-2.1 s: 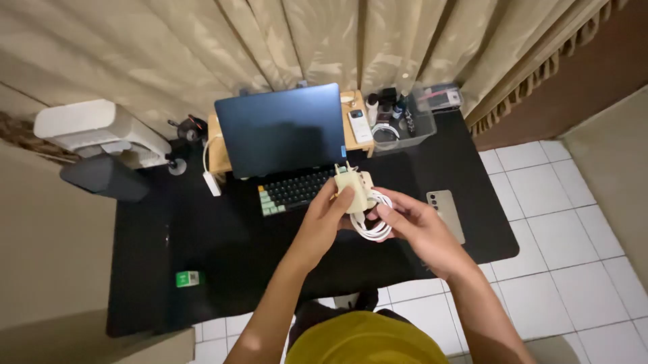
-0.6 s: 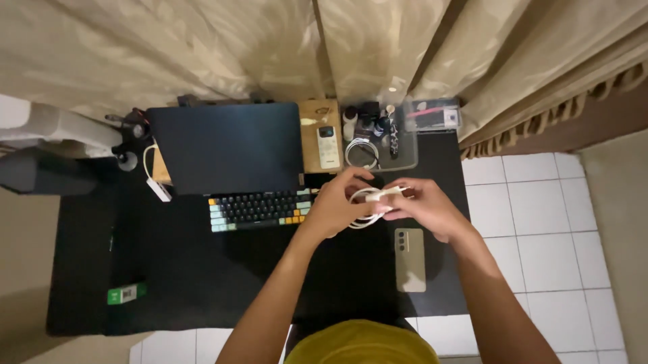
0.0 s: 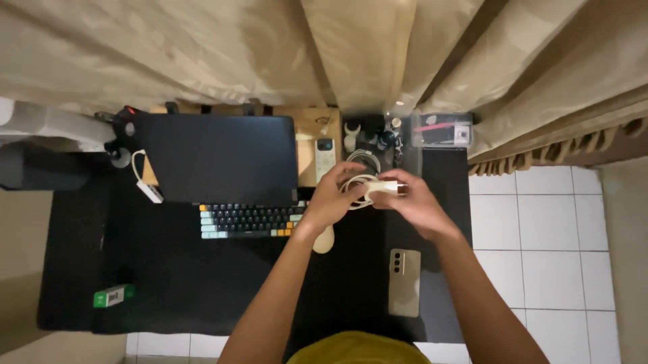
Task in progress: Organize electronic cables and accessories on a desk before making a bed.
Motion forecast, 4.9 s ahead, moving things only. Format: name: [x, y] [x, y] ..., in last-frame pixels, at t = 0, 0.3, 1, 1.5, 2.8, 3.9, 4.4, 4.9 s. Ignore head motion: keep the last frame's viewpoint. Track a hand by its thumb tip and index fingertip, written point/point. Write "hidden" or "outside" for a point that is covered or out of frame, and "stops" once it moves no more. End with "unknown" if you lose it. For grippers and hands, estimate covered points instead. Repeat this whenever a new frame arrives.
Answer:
white charger with coiled cable: [369, 190] [375, 170] [369, 155] [368, 155] [375, 170] [367, 167] stops
short black USB cable: hidden hidden hidden hidden [406, 156] [373, 159] [312, 203] [157, 283]
left hand: [365, 187]/[364, 169] [369, 163]/[370, 153] [370, 144]/[369, 137] [368, 146]/[367, 139] [369, 163]/[375, 157] [369, 156]/[369, 155] [296, 199]/[302, 193] [132, 288]/[142, 278]
right hand: [373, 196]/[375, 180] [372, 173]/[376, 160] [389, 168]/[387, 164] [374, 167]/[379, 159] [408, 161]/[413, 159] [378, 166]/[377, 162] [336, 207]/[336, 198] [191, 294]/[191, 275]

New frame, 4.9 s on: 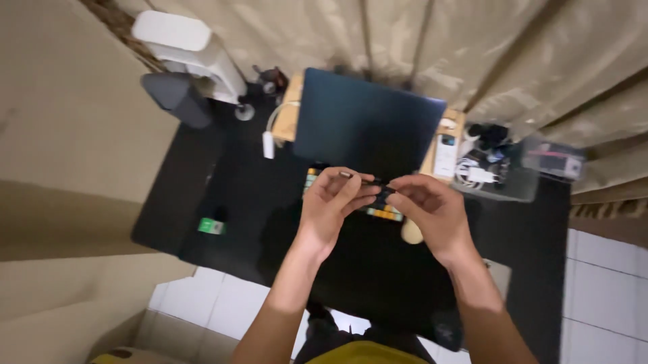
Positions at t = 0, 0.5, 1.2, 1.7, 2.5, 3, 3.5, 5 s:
short black USB cable: [369, 182] [263, 188] [256, 136] [268, 104] [280, 88] [274, 89] [274, 94] hidden
left hand: [354, 177]/[357, 175] [200, 188]/[212, 183] [187, 129]/[196, 126] [212, 97]/[216, 96] [238, 86]/[238, 79] [240, 86]/[241, 78] [241, 88]/[242, 80] [221, 158]/[222, 146]
right hand: [394, 200]/[394, 185] [237, 212]/[234, 202] [235, 121]/[239, 116] [240, 76]/[245, 76] [248, 59]/[251, 56] [243, 58]/[245, 55] [243, 69]/[246, 63] [230, 162]/[241, 142]

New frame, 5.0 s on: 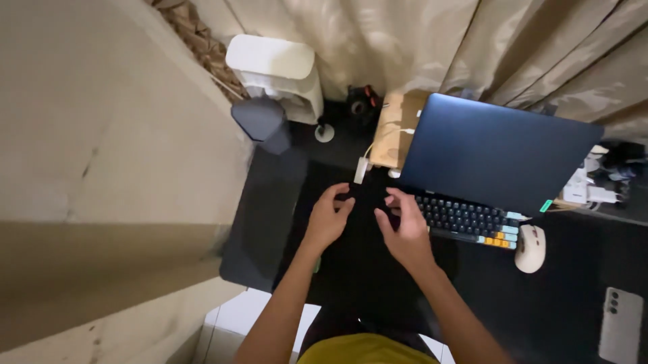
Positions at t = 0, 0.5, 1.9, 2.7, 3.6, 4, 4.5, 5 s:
white game controller: hidden hidden hidden hidden [399, 171] [394, 175] [385, 180] [381, 197]
left hand: [352, 200]/[345, 185] [346, 186]/[342, 172] [358, 167]/[362, 148] [357, 183]/[353, 171] [395, 168]/[392, 166] [393, 183]/[390, 169] [365, 196]/[368, 183] [362, 218]/[363, 205]
right hand: [378, 211]/[390, 188] [353, 192]/[366, 173] [366, 168]/[374, 164] [368, 179]/[378, 172] [404, 181]/[406, 186] [400, 183]/[406, 183] [385, 192]/[397, 182] [383, 210]/[399, 203]

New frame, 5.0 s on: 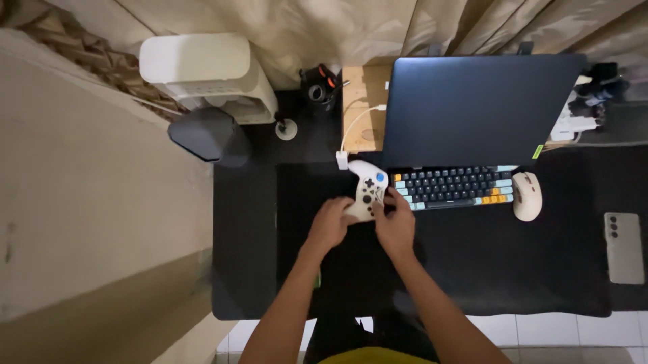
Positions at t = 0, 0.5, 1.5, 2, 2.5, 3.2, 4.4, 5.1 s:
white game controller: [370, 189] [365, 189] [325, 164] [294, 155] [298, 149] [304, 136] [309, 132] [308, 137]
left hand: [355, 218]/[352, 202] [362, 234]/[356, 218] [297, 181]/[280, 144] [265, 163]/[257, 146] [275, 152]/[269, 143] [284, 136]/[274, 129] [290, 133]/[276, 128] [287, 175]/[268, 158]
right hand: [375, 204]/[390, 190] [356, 217]/[384, 185] [327, 191]/[335, 135] [301, 169]/[313, 153] [301, 171]/[316, 158] [300, 168]/[325, 152] [302, 174]/[334, 150] [292, 190]/[315, 157]

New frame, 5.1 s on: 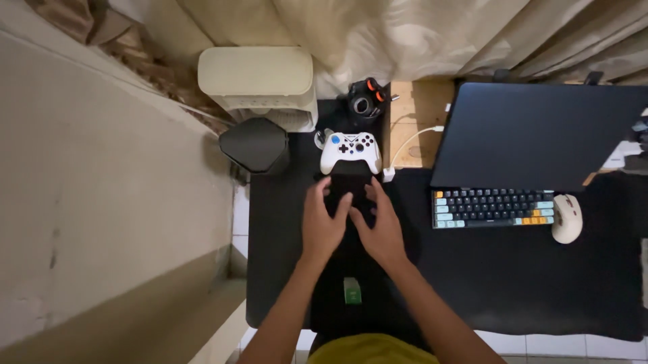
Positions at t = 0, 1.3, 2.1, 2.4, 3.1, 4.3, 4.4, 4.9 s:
small green and white box: [352, 291] [352, 291] [383, 315] [430, 343] outside outside outside outside
left hand: [349, 197]/[328, 178] [348, 349]/[335, 328] [382, 360]/[384, 335] outside outside outside outside outside
right hand: [352, 211]/[376, 178] outside/[380, 329] [401, 362]/[403, 336] outside outside outside outside outside

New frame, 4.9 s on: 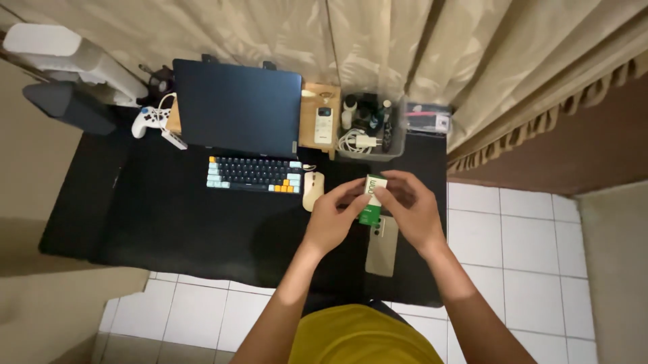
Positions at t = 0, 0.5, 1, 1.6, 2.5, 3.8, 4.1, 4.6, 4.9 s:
small green and white box: [373, 200] [373, 166] [381, 125] [384, 120] [388, 137] [390, 145] stops
left hand: [367, 199]/[366, 180] [367, 164]/[368, 149] [367, 124]/[371, 111] [373, 118]/[381, 103] [383, 132]/[386, 127] [393, 183]/[388, 170] [377, 228]/[376, 217] [379, 240]/[376, 231] [374, 246]/[373, 230]
right hand: [379, 193]/[383, 176] [377, 163]/[383, 146] [384, 123]/[389, 107] [388, 122]/[385, 106] [396, 127]/[389, 121] [401, 188]/[407, 166] [404, 228]/[411, 210] [394, 249]/[405, 229] [393, 248]/[403, 230]

